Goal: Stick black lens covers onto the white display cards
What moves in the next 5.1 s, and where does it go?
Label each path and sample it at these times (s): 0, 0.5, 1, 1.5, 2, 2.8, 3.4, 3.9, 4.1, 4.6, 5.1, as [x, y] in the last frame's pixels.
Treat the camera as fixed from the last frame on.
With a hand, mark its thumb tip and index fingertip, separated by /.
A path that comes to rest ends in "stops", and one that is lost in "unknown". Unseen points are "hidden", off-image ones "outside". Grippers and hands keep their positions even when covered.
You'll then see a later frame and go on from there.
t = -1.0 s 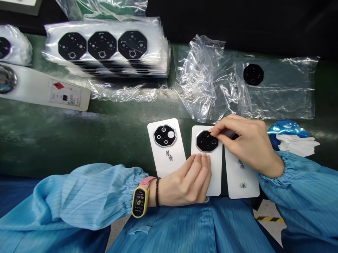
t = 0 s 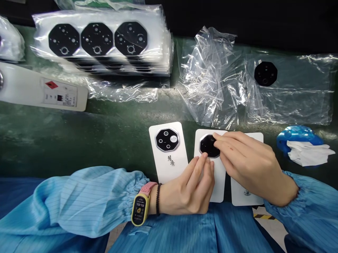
white display card: [211, 165] [211, 165] [211, 165] [211, 165] [211, 165] [217, 178] [211, 184] [211, 186] [215, 192] [216, 178] [213, 174]
black octagonal lens cover: [211, 145] [211, 146] [211, 146] [211, 146] [211, 146] [228, 163] [219, 168] [216, 172] [217, 169] [217, 161] [212, 151]
left hand: [210, 181]/[215, 165] [209, 176]/[213, 164] [211, 180]/[214, 165] [212, 182]/[214, 165] [210, 184]/[216, 167] [212, 173]/[200, 186] [208, 184]/[198, 196] [207, 180]/[196, 198] [211, 173]/[192, 196] [211, 163]/[203, 178] [197, 176]/[213, 161]
right hand: [223, 145]/[210, 150] [216, 147]/[208, 142] [245, 152]/[224, 145] [236, 161]/[219, 151] [245, 149]/[227, 130] [247, 157]/[250, 133] [232, 163]/[235, 152] [231, 168]/[233, 158] [237, 171]/[233, 155] [236, 166]/[233, 151] [240, 142]/[232, 133]

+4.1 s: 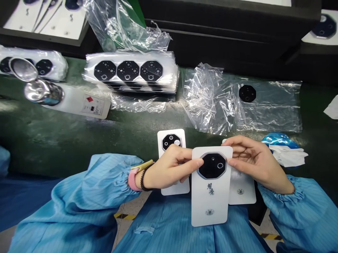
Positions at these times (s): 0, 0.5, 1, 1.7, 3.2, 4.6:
white display card: [211, 186] [212, 176] [209, 172] stops
black octagonal lens cover: [212, 165] [212, 160] [208, 152] stops
black octagonal lens cover: [247, 93] [247, 93] [247, 93] [249, 92] [181, 140] [179, 146]
left hand: [205, 160]/[192, 179] [206, 155]/[200, 168] [196, 165]/[207, 153] [206, 211]/[218, 202] [172, 141]/[168, 147] [175, 168]/[179, 161]
right hand: [223, 159]/[221, 149] [223, 158]/[222, 147] [227, 142]/[222, 136] [240, 100]/[244, 83] [184, 131]/[185, 127] [182, 136]/[174, 136]

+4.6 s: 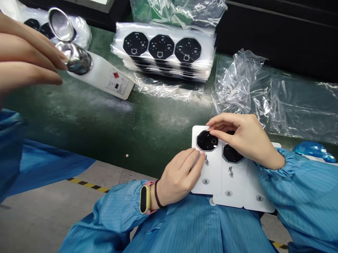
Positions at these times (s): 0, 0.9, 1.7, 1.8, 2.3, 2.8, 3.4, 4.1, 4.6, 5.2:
white display card: [206, 161] [206, 161] [206, 161] [206, 161] [206, 161] [206, 161] [206, 161] [211, 175] [240, 215] [258, 247]
black octagonal lens cover: [207, 141] [208, 140] [207, 140] [207, 140] [206, 140] [206, 140] [207, 138] [220, 161] [267, 226] [305, 249]
left hand: [200, 163]/[204, 156] [199, 163]/[206, 154] [198, 162]/[206, 153] [197, 161]/[206, 153] [196, 162]/[206, 153] [198, 163]/[205, 153] [199, 163]/[205, 153] [195, 164]/[194, 138] [257, 217]/[244, 221] outside
right hand: [212, 129]/[204, 129] [219, 129]/[211, 136] [217, 132]/[208, 140] [217, 133]/[208, 140] [218, 135]/[208, 141] [215, 134]/[204, 133] [219, 140]/[205, 131] [235, 148]/[228, 132] [290, 219]/[277, 203] [326, 240]/[299, 230]

